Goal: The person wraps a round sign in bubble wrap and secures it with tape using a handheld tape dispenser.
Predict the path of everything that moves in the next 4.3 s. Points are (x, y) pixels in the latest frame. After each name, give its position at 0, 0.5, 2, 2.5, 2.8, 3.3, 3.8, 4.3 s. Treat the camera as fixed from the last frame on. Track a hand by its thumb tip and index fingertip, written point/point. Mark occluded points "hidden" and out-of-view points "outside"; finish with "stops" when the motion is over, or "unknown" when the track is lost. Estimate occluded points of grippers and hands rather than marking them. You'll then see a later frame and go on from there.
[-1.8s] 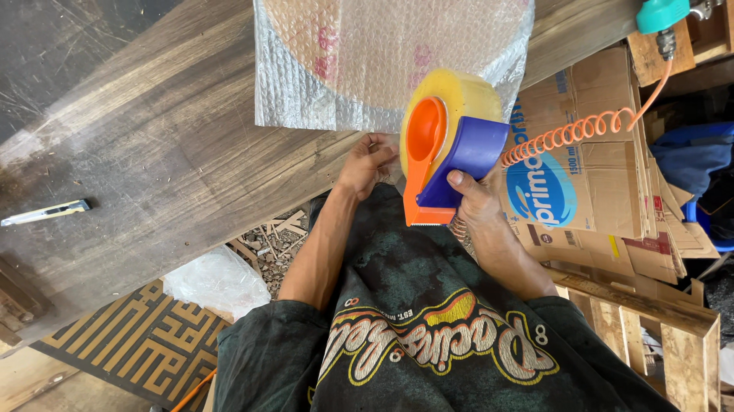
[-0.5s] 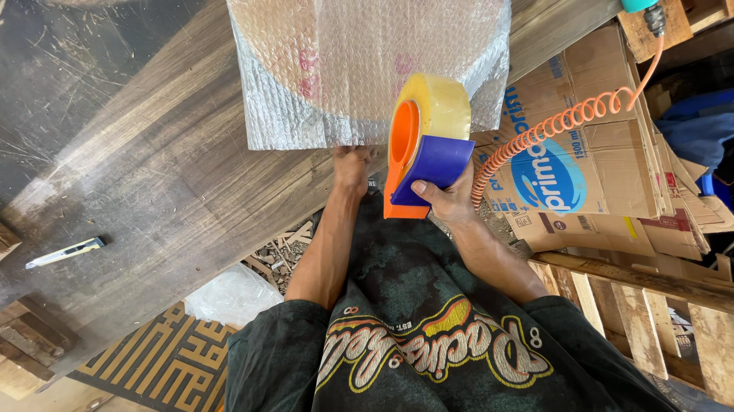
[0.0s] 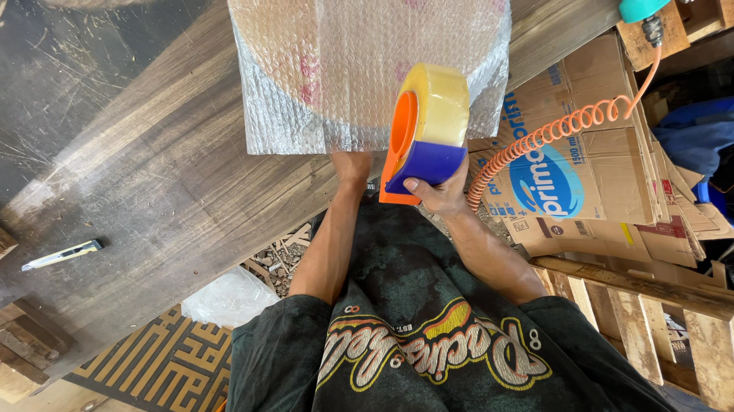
orange and blue tape dispenser with tape roll: (425, 133) (406, 128) (412, 128) (423, 130) (427, 131) (422, 151) stops
left hand: (368, 158)/(363, 146) (349, 147)/(347, 141) (357, 139)/(354, 143) (358, 151)/(353, 149) (357, 157)/(352, 152) (367, 155)/(364, 153) (354, 135)/(354, 128) (362, 179)/(370, 179)
right hand: (410, 175)/(442, 137) (380, 185)/(414, 132) (399, 184)/(426, 141) (405, 179)/(437, 131) (410, 181)/(443, 128) (407, 199)/(433, 150) (406, 205)/(447, 152) (409, 208)/(462, 152)

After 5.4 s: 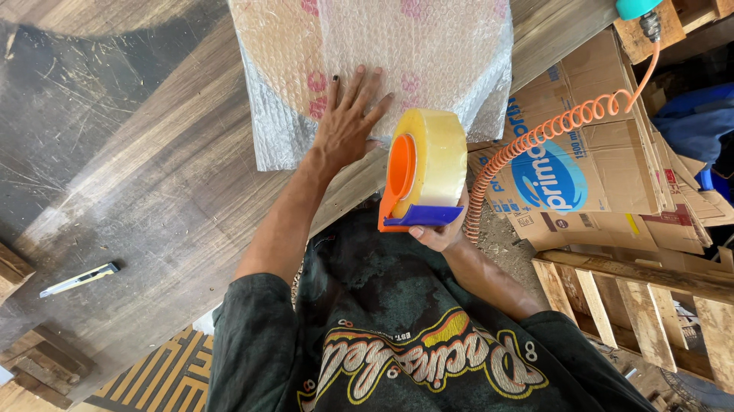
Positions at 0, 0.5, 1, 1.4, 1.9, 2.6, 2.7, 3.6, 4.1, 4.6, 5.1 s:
orange and blue tape dispenser with tape roll: (424, 169) (425, 140) (418, 140) (422, 89) (404, 5) (393, 8) (392, 6) outside outside outside outside
round sign in bubble wrap: (372, 66) (367, 60) (367, 40) (366, 38) (362, 15) outside outside outside stops
left hand: (380, 144)/(388, 102) (367, 152)/(387, 106) (388, 128)/(384, 77) (376, 143)/(382, 95) (347, 138)/(372, 96) (397, 113)/(355, 27) (400, 114)/(354, 26) (395, 123)/(352, 25) (394, 76)/outside (398, 74)/outside outside
right hand: (414, 226)/(450, 171) (408, 205)/(449, 143) (410, 197)/(451, 136) (407, 156)/(438, 92) (388, 45)/(409, 4) (372, 77)/(385, 22) (374, 71)/(383, 16) outside outside outside outside

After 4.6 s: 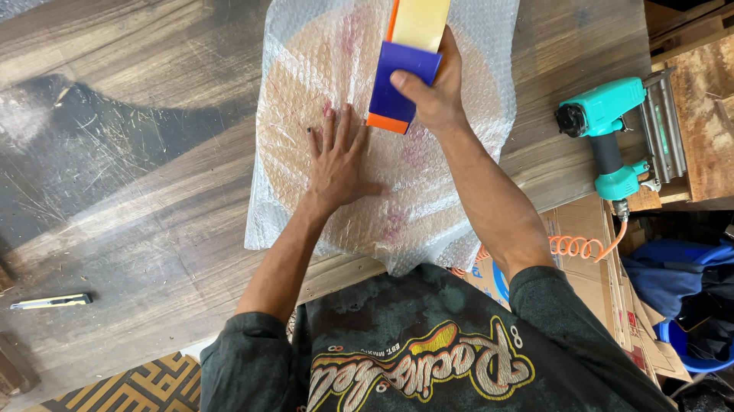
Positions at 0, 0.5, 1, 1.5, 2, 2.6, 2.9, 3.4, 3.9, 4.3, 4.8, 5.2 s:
orange and blue tape dispenser with tape roll: (409, 57) (396, 59) (401, 52) (447, 55) (391, 86) (177, 188) (138, 208) (111, 214) (109, 220) stops
left hand: (389, 200)/(368, 116) (378, 131)/(376, 132) (379, 132)/(378, 131) (380, 131)/(362, 97) (399, 180)/(378, 134) (146, 233)/(138, 216) (138, 256)/(126, 248) (130, 249)/(101, 247) (218, 173)/(186, 154) (298, 106)/(269, 78) (352, 59)/(329, 21) (356, 57)/(326, 21)
right hand: (396, 70)/(412, 27) (369, 106)/(402, 58) (355, 101)/(404, 58) (400, 114)/(454, 73) (364, 157)/(404, 114) (205, 244)/(171, 215) (180, 245)/(143, 229) (159, 232)/(118, 225) (243, 163)/(249, 115) (397, 105)/(432, 65) (421, 79)/(454, 31) (413, 75)/(452, 24)

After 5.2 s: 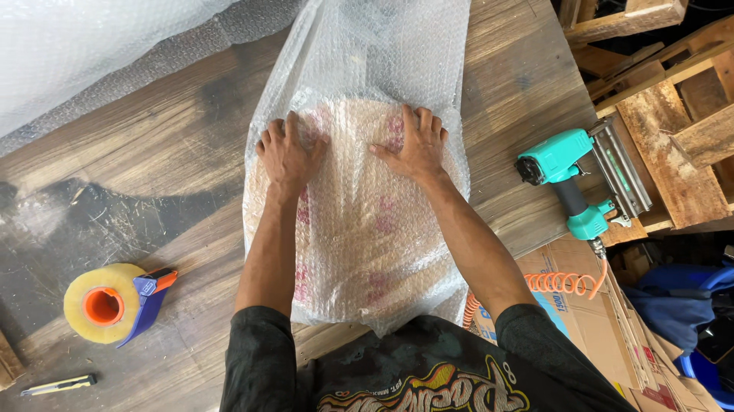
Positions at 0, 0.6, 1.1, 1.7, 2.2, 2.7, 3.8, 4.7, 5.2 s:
round sign in bubble wrap: (356, 204) (343, 252) (329, 269) (313, 272) (332, 257) (356, 242) (356, 244) (306, 131) (361, 108)
left hand: (324, 142)/(295, 116) (296, 193)/(269, 180) (272, 211)/(245, 211) (247, 239)/(209, 241) (262, 221)/(231, 238) (272, 231)/(251, 244) (200, 127)/(194, 134) (123, 214)/(109, 219) (269, 253)/(244, 244)
right hand: (373, 152)/(402, 108) (344, 191)/(368, 152) (318, 201)/(343, 170) (265, 208)/(290, 175) (267, 188)/(287, 158) (237, 204)/(268, 154) (222, 166)/(217, 127) (187, 209)/(132, 199) (283, 218)/(270, 221)

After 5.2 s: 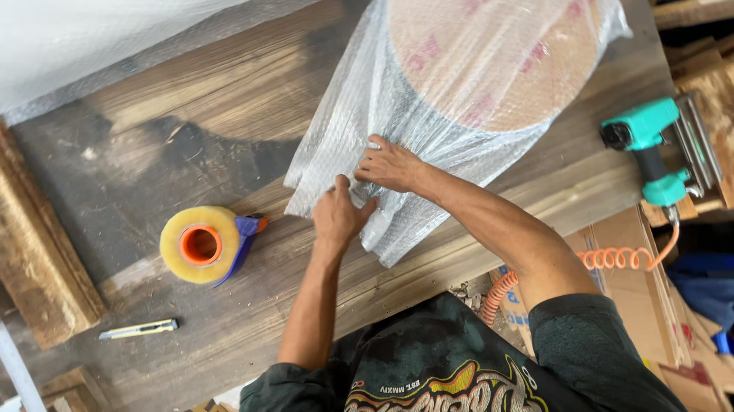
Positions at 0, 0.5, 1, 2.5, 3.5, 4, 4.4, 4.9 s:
round sign in bubble wrap: (482, 57) (484, 111) (505, 133) (491, 143) (482, 136) (488, 139) (487, 139) (481, 143)
left hand: (371, 199)/(344, 191) (415, 234)/(410, 227) (459, 250)/(454, 238) (452, 254)/(451, 248) (440, 241)/(438, 239) (450, 242)/(448, 241) (445, 241)/(442, 239) (440, 240)/(440, 239)
right hand: (376, 170)/(364, 173) (429, 203)/(422, 199) (489, 261)/(492, 241) (500, 278)/(506, 271) (449, 269)/(454, 250) (454, 256)/(455, 254) (451, 261)/(454, 266) (452, 263)/(455, 265)

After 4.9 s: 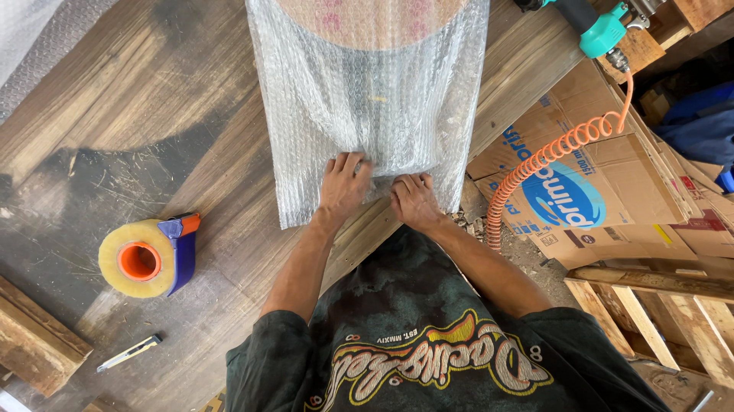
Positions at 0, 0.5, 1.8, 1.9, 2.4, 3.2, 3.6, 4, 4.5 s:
round sign in bubble wrap: (369, 55) (370, 56) (366, 59) (366, 59) (367, 62) (367, 63) (368, 70) stops
left hand: (369, 174)/(367, 172) (369, 165)/(390, 149) (374, 187)/(371, 184) (367, 184)/(369, 185) (360, 184)/(362, 182) (354, 186)/(352, 185) (358, 185)/(352, 186) (357, 184)/(355, 178) (380, 194)/(383, 175)
right hand: (389, 192)/(394, 193) (379, 201)/(391, 188) (389, 181)/(394, 183) (389, 185)/(395, 182) (409, 177)/(405, 172) (417, 175)/(414, 177) (414, 173)/(414, 176) (412, 177)/(417, 176) (378, 219)/(390, 186)

